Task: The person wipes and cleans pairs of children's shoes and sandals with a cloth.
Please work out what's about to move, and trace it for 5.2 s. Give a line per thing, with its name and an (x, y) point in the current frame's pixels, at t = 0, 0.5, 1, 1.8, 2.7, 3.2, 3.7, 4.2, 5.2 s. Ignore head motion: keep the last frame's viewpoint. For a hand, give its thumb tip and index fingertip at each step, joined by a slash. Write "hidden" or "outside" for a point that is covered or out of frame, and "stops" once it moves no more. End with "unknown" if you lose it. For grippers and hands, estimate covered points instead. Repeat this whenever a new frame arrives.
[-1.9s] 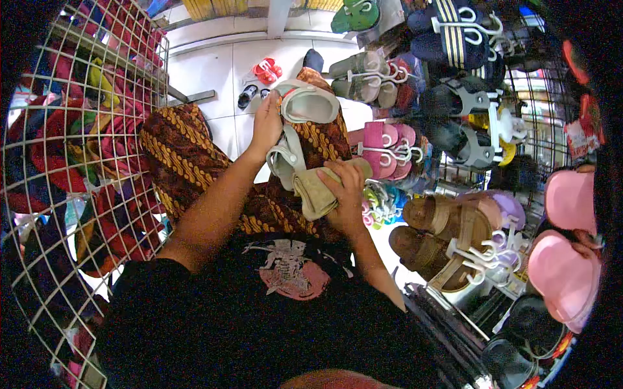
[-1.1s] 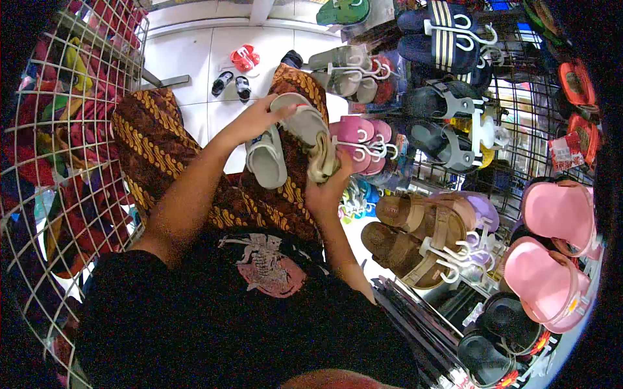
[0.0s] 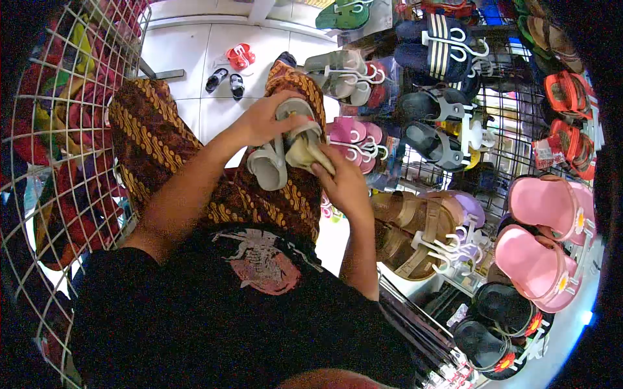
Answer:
pair of grey children's sandals: (282, 144) (277, 144) (271, 193) (268, 195) (277, 145) (278, 105) (288, 120) (299, 117) (303, 118)
folded pale yellow cloth: (309, 155) (322, 178) (331, 187) (319, 171) (335, 178) (300, 178) (277, 186) (286, 167) (288, 162)
left hand: (306, 123)/(302, 100) (291, 103)/(290, 98) (296, 200)/(301, 169) (294, 205)/(299, 164) (279, 98)/(275, 104) (239, 80)/(262, 83) (255, 94)/(274, 99) (284, 100)/(277, 98) (285, 128)/(290, 106)
right hand: (315, 165)/(322, 145) (310, 202)/(334, 165) (327, 197)/(345, 194) (317, 185)/(337, 179) (329, 179)/(333, 178) (303, 188)/(317, 174) (281, 200)/(289, 164) (284, 179)/(302, 147) (283, 175)/(310, 142)

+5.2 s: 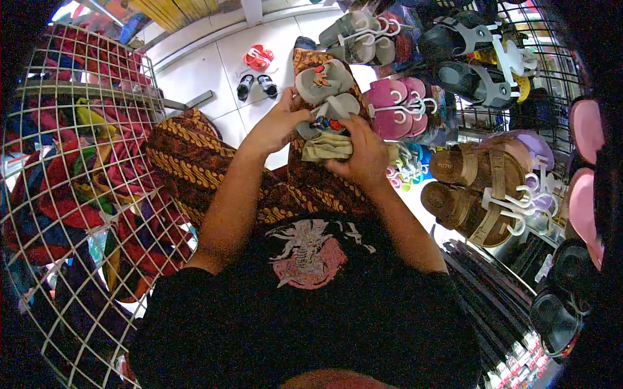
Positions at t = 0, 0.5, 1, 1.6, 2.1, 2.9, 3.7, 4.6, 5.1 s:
pair of grey children's sandals: (327, 97) (327, 98) (330, 100) (335, 103) (336, 107) (335, 105) (348, 112) (347, 112) (320, 97)
folded pale yellow cloth: (328, 147) (328, 149) (341, 142) (342, 145) (347, 162) (351, 150) (349, 171) (397, 118) (359, 76)
left hand: (311, 114)/(311, 90) (308, 94)/(310, 86) (305, 100)/(295, 78) (330, 132)/(318, 75) (330, 135)/(322, 77) (325, 141)/(327, 82) (352, 119)/(334, 90) (347, 140)/(353, 110) (338, 149)/(329, 94)
right hand: (328, 161)/(343, 119) (329, 162)/(341, 123) (344, 151)/(353, 122) (350, 151)/(350, 121) (355, 177)/(365, 159) (363, 158)/(348, 139) (366, 187)/(350, 160) (392, 139)/(402, 115) (349, 82)/(364, 71)

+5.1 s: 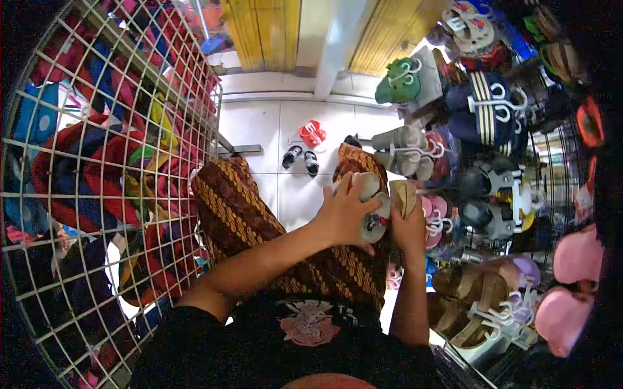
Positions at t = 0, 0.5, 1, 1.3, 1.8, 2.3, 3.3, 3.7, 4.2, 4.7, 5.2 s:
pair of grey children's sandals: (368, 204) (357, 190) (355, 189) (358, 195) (359, 193) (327, 106) (300, 95) (301, 90) (311, 106) (314, 104) (322, 107)
folded pale yellow cloth: (403, 196) (384, 166) (384, 182) (383, 191) (392, 182) (395, 118) (328, 91) (332, 91) (335, 101) (334, 95) (332, 82)
left hand: (368, 250)/(375, 204) (353, 225)/(356, 185) (342, 209)/(361, 195) (352, 214)/(368, 199) (346, 218)/(366, 198) (328, 126)/(318, 96) (305, 100)/(300, 100) (303, 90)/(301, 94) (310, 106)/(302, 110) (315, 107)/(305, 107) (318, 111)/(314, 109)
right hand: (394, 200)/(407, 191) (379, 175)/(391, 164) (378, 192)/(397, 187) (382, 202)/(399, 193) (385, 194)/(403, 189) (388, 105)/(391, 106) (318, 85)/(327, 82) (320, 82)/(324, 86) (324, 83)/(331, 98) (323, 79)/(332, 93) (326, 83)/(324, 84)

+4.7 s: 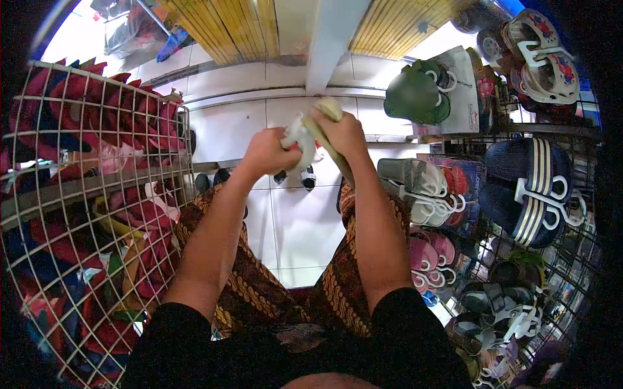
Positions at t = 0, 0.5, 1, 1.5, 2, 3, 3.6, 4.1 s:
pair of grey children's sandals: (299, 144) (310, 153) (308, 170) (301, 164) (283, 129) (273, 115) (277, 139) (282, 134)
folded pale yellow cloth: (327, 131) (324, 111) (313, 122) (312, 122) (309, 118) (321, 111) (317, 140) (325, 124)
left hand: (299, 153)/(287, 147) (303, 164)/(298, 154) (306, 179)/(300, 166) (301, 163)/(289, 160) (285, 134)/(273, 134) (256, 103)/(273, 103) (259, 128)/(276, 112) (253, 118)/(274, 107)
right hand: (309, 112)/(324, 122) (314, 118)/(313, 112) (307, 134)/(319, 121) (310, 140)/(320, 124) (313, 137)/(311, 112) (319, 123)/(321, 107) (328, 147)/(313, 125) (327, 135)/(328, 117)

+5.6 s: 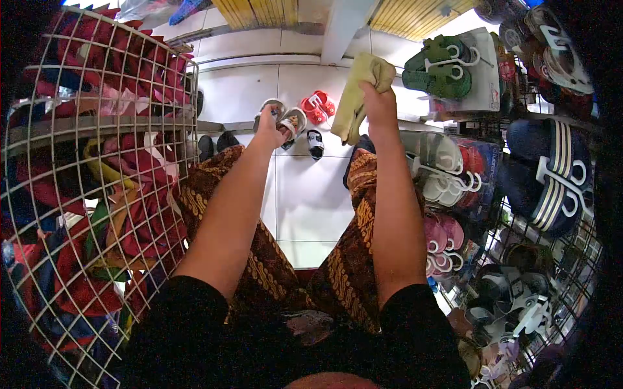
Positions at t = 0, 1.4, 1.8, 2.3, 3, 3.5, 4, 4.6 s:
pair of grey children's sandals: (280, 122) (302, 62) (300, 56) (307, 76) (321, 220) (346, 285) (351, 310) (359, 299)
folded pale yellow cloth: (360, 93) (343, 77) (345, 79) (348, 98) (360, 257) (388, 361) (369, 348) (368, 345)
left hand: (275, 104)/(282, 109) (308, 56)/(311, 61) (300, 53)/(305, 56) (322, 69)/(335, 76) (347, 232)/(352, 229) (352, 285)/(367, 281) (362, 337)/(366, 315) (366, 324)/(366, 295)
right hand: (359, 80)/(361, 76) (338, 69)/(347, 71) (337, 66)/(347, 68) (341, 82)/(332, 74) (409, 231)/(387, 204) (371, 365)/(398, 350) (374, 352)/(373, 339) (374, 347)/(370, 334)

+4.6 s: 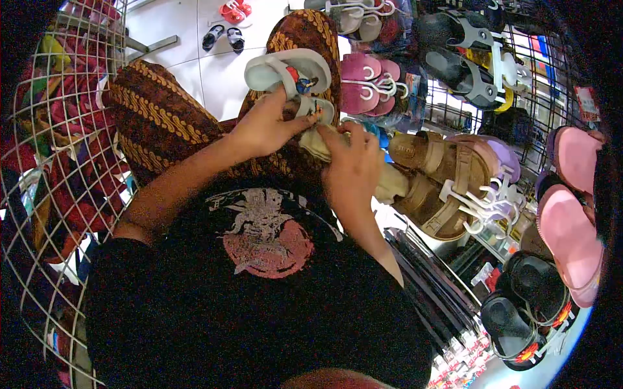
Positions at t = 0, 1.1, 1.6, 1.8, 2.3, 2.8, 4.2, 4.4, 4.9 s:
pair of grey children's sandals: (293, 88) (277, 81) (267, 88) (269, 90) (276, 86) (272, 96) (275, 102) (276, 103) (286, 129)
folded pale yellow cloth: (326, 149) (309, 148) (303, 149) (301, 150) (306, 148) (318, 149) (322, 138) (320, 156) (319, 126)
left hand: (311, 118)/(301, 89) (278, 99)/(269, 92) (273, 89)/(246, 96) (270, 97)/(247, 94) (274, 90)/(268, 85) (268, 116)/(272, 93) (270, 116)/(277, 84) (269, 114)/(277, 82) (277, 141)/(278, 120)
right hand: (336, 153)/(323, 128) (314, 161)/(299, 123) (315, 154)/(298, 123) (315, 154)/(298, 123) (320, 154)/(307, 122) (323, 151)/(305, 130) (336, 140)/(316, 118) (328, 163)/(305, 139) (332, 144)/(331, 115)

